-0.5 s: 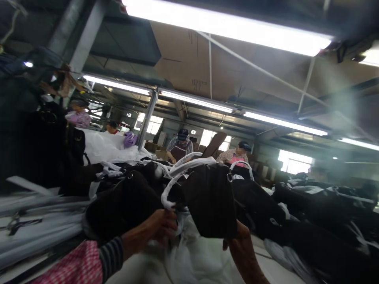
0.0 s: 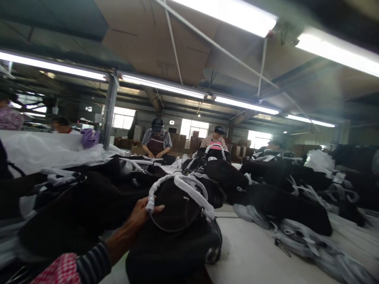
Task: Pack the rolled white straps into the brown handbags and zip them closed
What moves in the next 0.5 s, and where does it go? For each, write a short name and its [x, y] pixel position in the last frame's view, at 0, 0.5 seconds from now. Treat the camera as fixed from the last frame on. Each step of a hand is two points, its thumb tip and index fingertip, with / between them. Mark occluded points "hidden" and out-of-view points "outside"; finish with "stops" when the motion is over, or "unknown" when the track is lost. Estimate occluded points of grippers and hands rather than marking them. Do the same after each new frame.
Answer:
dark brown handbag with white-wrapped handles: [175, 233] [135, 267]
left hand: [168, 207]/[160, 204] [147, 217]/[140, 218]
right hand: outside/[168, 269] [214, 280]/[206, 265]

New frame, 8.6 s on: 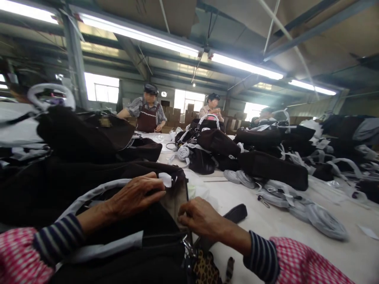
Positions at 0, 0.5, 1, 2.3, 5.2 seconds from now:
dark brown handbag with white-wrapped handles: [133, 230] [134, 228] [139, 228] [141, 233] [141, 236]
left hand: [165, 194]/[160, 200] [167, 192]/[165, 195] [174, 195]/[185, 194] [178, 206]/[179, 200] [173, 208]/[178, 213]
right hand: [183, 217]/[180, 220] [180, 197]/[179, 200] [181, 198]/[179, 198] [186, 159]/[182, 172] [236, 223]/[233, 228]

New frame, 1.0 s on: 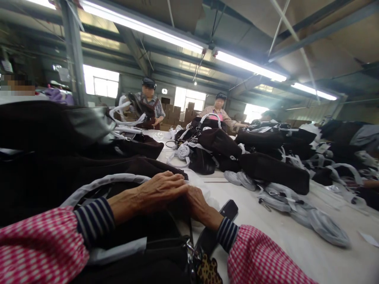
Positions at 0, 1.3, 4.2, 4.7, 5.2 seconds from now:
dark brown handbag with white-wrapped handles: [136, 230] [139, 236] stops
left hand: [174, 196]/[186, 195] [179, 209]/[180, 202] [173, 210]/[178, 215] stops
right hand: [181, 199]/[179, 198] [190, 159]/[184, 172] [239, 228]/[237, 233] [251, 245]/[252, 254] [247, 235]/[248, 242]

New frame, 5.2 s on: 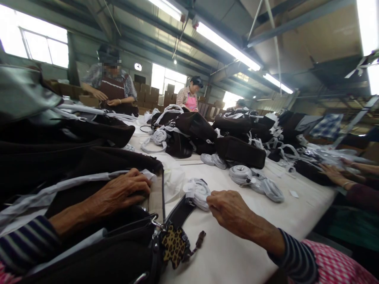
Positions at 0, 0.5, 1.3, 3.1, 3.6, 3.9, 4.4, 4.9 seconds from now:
dark brown handbag with white-wrapped handles: [101, 227] [102, 228] [92, 234] [98, 223] [79, 243] [70, 258] [84, 246] [80, 243]
left hand: [145, 194]/[147, 197] [146, 196]/[147, 199] [128, 184]/[148, 185] [144, 168]/[150, 169] [141, 203]/[138, 209] unknown
right hand: [214, 205]/[214, 211] [211, 199]/[209, 205] [191, 211]/[183, 210] [158, 193]/[155, 193] [160, 192]/[156, 193] [160, 192]/[157, 194] [161, 192]/[158, 194] [159, 191]/[156, 191]

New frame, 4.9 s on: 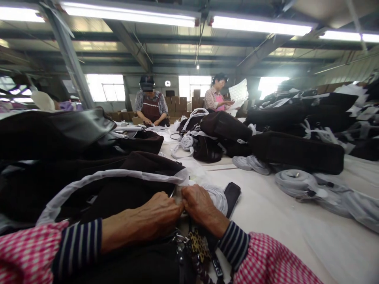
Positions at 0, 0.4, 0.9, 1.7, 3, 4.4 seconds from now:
dark brown handbag with white-wrapped handles: [124, 241] [129, 240] [134, 237] [135, 243] [136, 244] [139, 244]
left hand: [172, 218]/[173, 219] [174, 207]/[170, 206] [172, 198]/[171, 201] [171, 207]/[171, 207] [167, 208]/[175, 202] [171, 202]/[171, 194]
right hand: [187, 199]/[184, 198] [187, 199]/[185, 199] [190, 200]/[188, 205] [196, 206]/[193, 213] [195, 205]/[192, 206] [193, 204]/[191, 206]

